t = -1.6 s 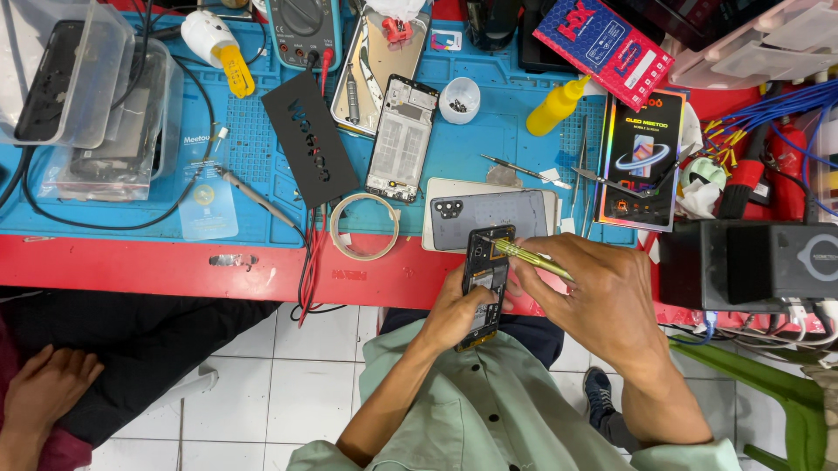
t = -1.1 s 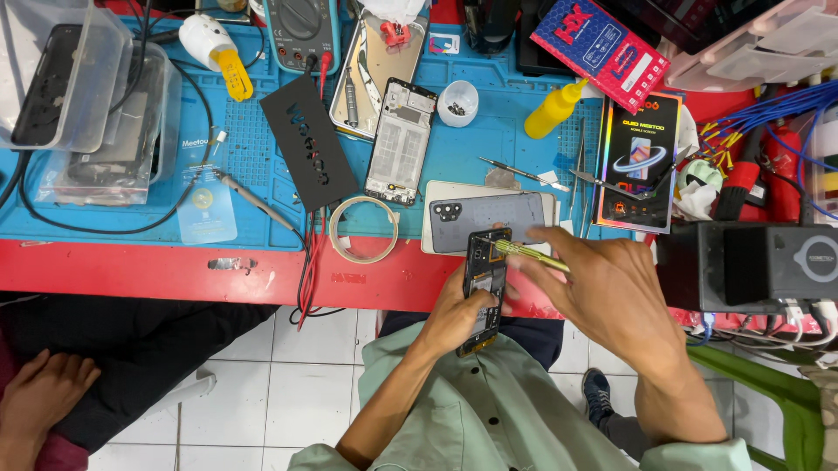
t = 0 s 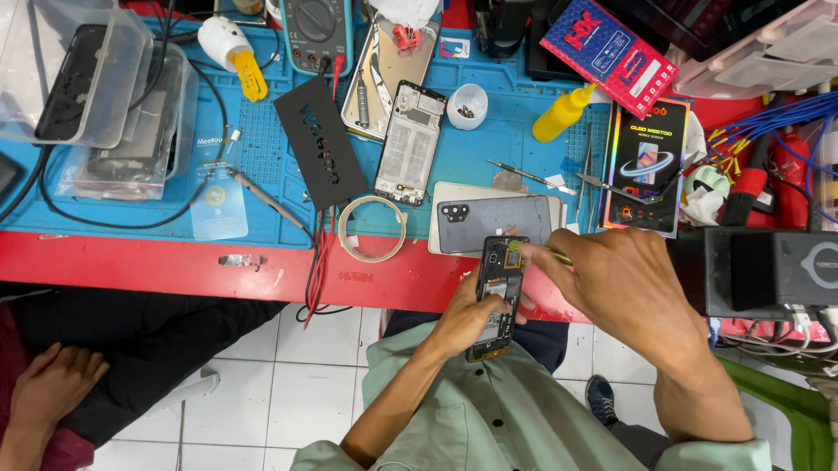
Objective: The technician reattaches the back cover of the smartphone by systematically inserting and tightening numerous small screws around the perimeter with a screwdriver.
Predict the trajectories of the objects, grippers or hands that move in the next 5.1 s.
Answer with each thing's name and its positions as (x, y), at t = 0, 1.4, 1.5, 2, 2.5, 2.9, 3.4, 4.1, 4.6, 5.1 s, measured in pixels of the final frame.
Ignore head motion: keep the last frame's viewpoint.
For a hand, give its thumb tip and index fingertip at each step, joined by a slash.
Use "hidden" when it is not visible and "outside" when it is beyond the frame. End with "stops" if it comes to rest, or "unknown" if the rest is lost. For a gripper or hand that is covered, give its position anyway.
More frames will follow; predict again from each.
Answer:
opened black smartphone with exposed battery: (496, 297) (498, 305) (497, 306) (464, 293) (453, 296) (454, 297) (481, 277) (479, 275) (483, 277) (477, 274)
yellow-green precision screwdriver: (546, 254) (542, 257) (537, 258) (567, 240) (565, 241) (567, 243) (582, 251) stops
left hand: (507, 306)/(516, 271) (508, 312)/(517, 260) (508, 314)/(515, 248) (475, 301)/(492, 260) (467, 296)/(480, 263) (468, 297)/(482, 263) (485, 283)/(517, 245) (483, 276)/(525, 229) (479, 277)/(528, 239) (481, 280)/(517, 233)
right hand: (531, 254)/(574, 267) (525, 261)/(555, 256) (531, 270)/(552, 254) (551, 240)/(557, 241) (555, 247)/(557, 239) (558, 250)/(562, 243) (562, 257)/(565, 247) stops

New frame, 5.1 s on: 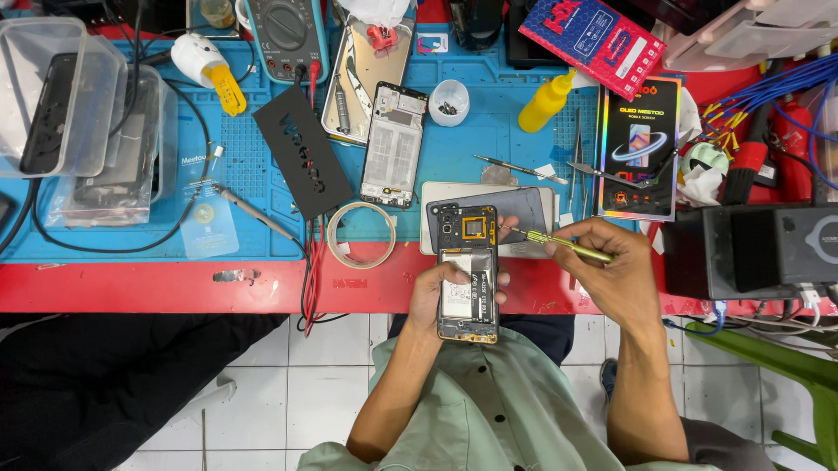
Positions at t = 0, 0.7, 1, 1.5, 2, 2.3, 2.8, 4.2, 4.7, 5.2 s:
yellow-green precision screwdriver: (567, 245) (562, 263) (555, 266) (568, 268) (567, 268) (568, 269) (576, 274) (565, 281) stops
left hand: (471, 280)/(506, 229) (486, 288)/(509, 254) stops
right hand: (550, 252)/(549, 238) (540, 270)/(544, 252) (532, 275)/(535, 256) (547, 274)/(552, 257) (546, 275)/(551, 258) (546, 277)/(552, 261) (557, 273)/(559, 261) (545, 276)/(544, 272) (546, 275)/(541, 277) (546, 278)/(541, 281)

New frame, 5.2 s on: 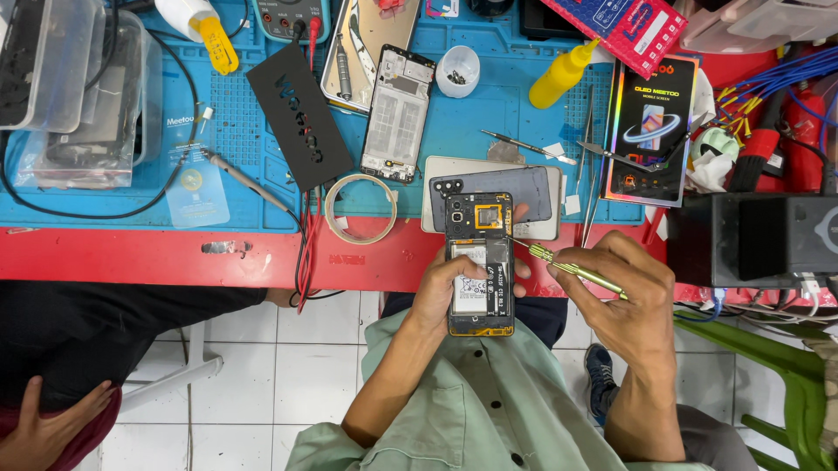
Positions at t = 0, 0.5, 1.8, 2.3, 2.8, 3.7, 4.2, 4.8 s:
yellow-green precision screwdriver: (571, 267) (565, 255) (543, 241) (541, 241) (550, 241) (577, 242) (590, 245) (540, 272)
left hand: (490, 273)/(520, 237) (495, 280)/(521, 237) (487, 273)/(510, 220) (485, 272)/(509, 216) (487, 274)/(512, 221) (467, 277)/(508, 209) (477, 276)/(513, 219) (491, 254)/(511, 233)
right hand: (555, 261)/(552, 263) (550, 247)/(588, 266) (538, 254)/(562, 238) (534, 260)/(557, 234) (536, 247)/(571, 247) (557, 241)/(573, 237) (567, 244)/(579, 234) (521, 277)/(543, 261)

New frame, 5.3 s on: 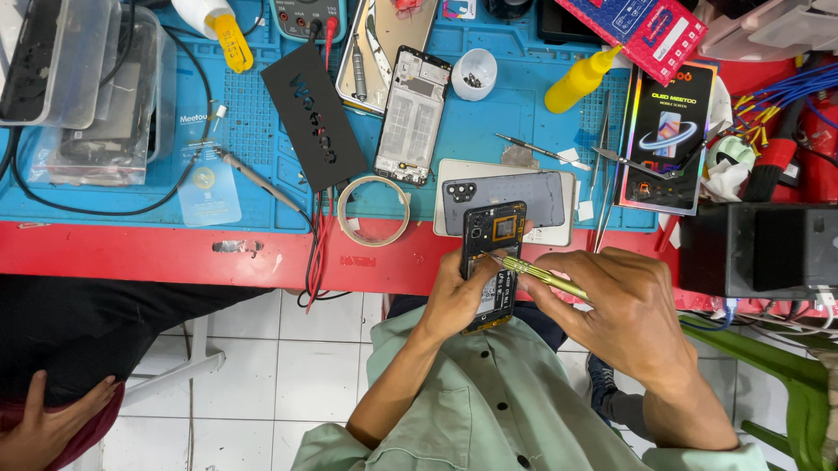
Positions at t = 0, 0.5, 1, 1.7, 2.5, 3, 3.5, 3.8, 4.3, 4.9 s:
yellow-green precision screwdriver: (541, 273) (527, 281) (527, 273) (512, 261) (514, 261) (522, 261) (527, 267) (583, 217) (567, 194) (570, 194)
left hand: (498, 255)/(512, 253) (498, 254)/(524, 233) (495, 256)/(509, 261) (502, 259)/(511, 264) (505, 257)/(516, 261) (504, 255)/(516, 263) (505, 257)/(517, 258) (498, 254)/(518, 237) (503, 245)/(516, 247) (496, 244)/(512, 239)
right hand: (526, 279)/(544, 263) (531, 286)/(530, 274) (512, 284)/(534, 247) (517, 274)/(554, 270) (520, 268)/(567, 286) (517, 268)/(558, 277) (521, 284)/(537, 257) (567, 215)/(575, 214) (558, 197)/(561, 193) (561, 198)/(564, 192)

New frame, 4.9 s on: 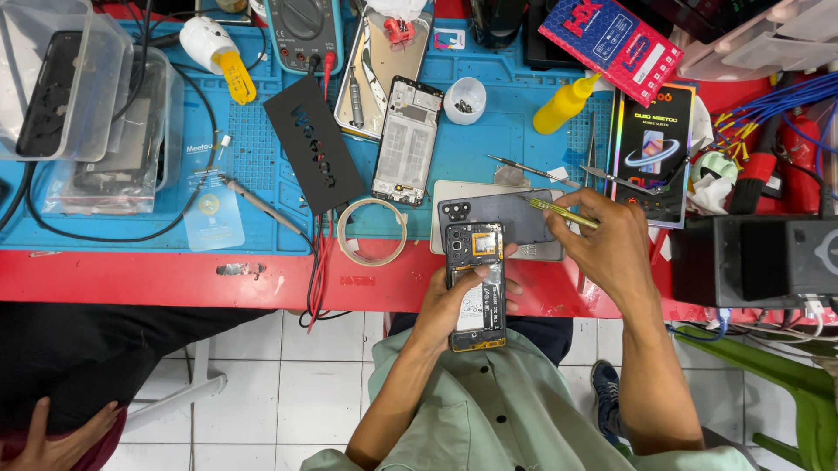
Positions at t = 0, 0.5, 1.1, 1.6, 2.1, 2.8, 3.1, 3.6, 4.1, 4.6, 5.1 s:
opened black smartphone with exposed battery: (477, 287) (474, 285) (487, 286) (495, 286) stops
yellow-green precision screwdriver: (562, 212) (566, 219) (541, 278) (528, 282) (528, 284) (533, 288) (516, 281) (522, 281) (508, 274) (506, 274) (513, 276)
left hand: (491, 262)/(507, 256) (488, 264)/(504, 257) (508, 272)/(520, 256) (506, 276)/(502, 267) (504, 281)/(503, 268) (511, 277)/(519, 261) (510, 280)/(528, 248) (505, 279)/(521, 266) (508, 278)/(527, 247) (510, 281)/(530, 259) (511, 284)/(518, 277)
right hand: (553, 216)/(555, 211) (555, 225)/(556, 215) (525, 283)/(523, 267) (517, 284)/(508, 270) (514, 286)/(507, 270) (515, 291)/(511, 278) (524, 288)/(550, 293) (523, 295)/(525, 269) (515, 278)/(565, 289) (518, 275)/(563, 291) (512, 282)/(547, 283)

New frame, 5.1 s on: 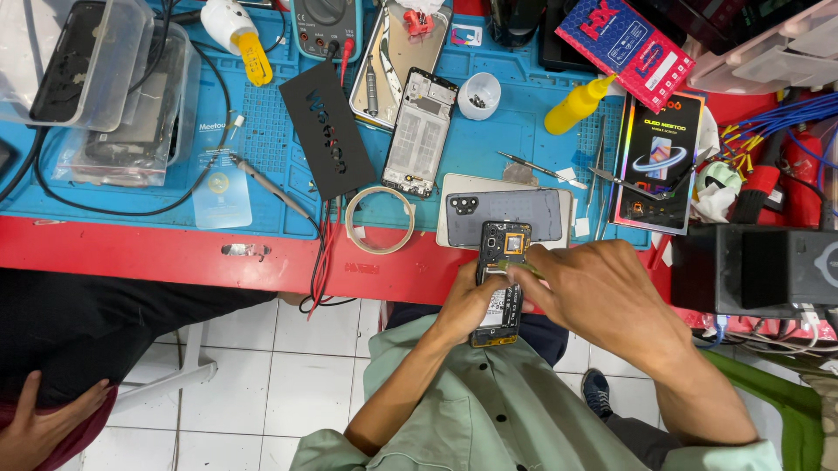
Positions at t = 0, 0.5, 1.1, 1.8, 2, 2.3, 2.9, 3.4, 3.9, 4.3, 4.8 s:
opened black smartphone with exposed battery: (500, 284) (501, 283) (501, 285) (501, 287) (489, 282) (447, 271) (455, 278) (485, 272) (482, 267) (480, 266) (486, 269)
yellow-green precision screwdriver: (519, 270) (520, 266) (518, 268) (520, 274) (564, 264) (591, 234) (573, 232) (580, 243) (576, 246) (579, 244) (569, 252)
left hand: (514, 280)/(521, 274) (509, 279)/(516, 277) (518, 281)/(528, 274) (516, 280)/(527, 273) (502, 278)/(517, 258) (457, 261)/(475, 234) (465, 270)/(484, 242) (486, 264)/(522, 235) (489, 258)/(519, 222) (485, 259)/(515, 229) (494, 269)/(515, 252)
right hand: (518, 275)/(552, 279) (523, 280)/(530, 247) (518, 272)/(551, 275) (520, 282)/(554, 284) (546, 267)/(563, 266) (578, 235)/(589, 234) (561, 234)/(571, 233) (562, 244)/(570, 240) (560, 248)/(564, 235) (562, 247)/(567, 235) (553, 250)/(561, 246)

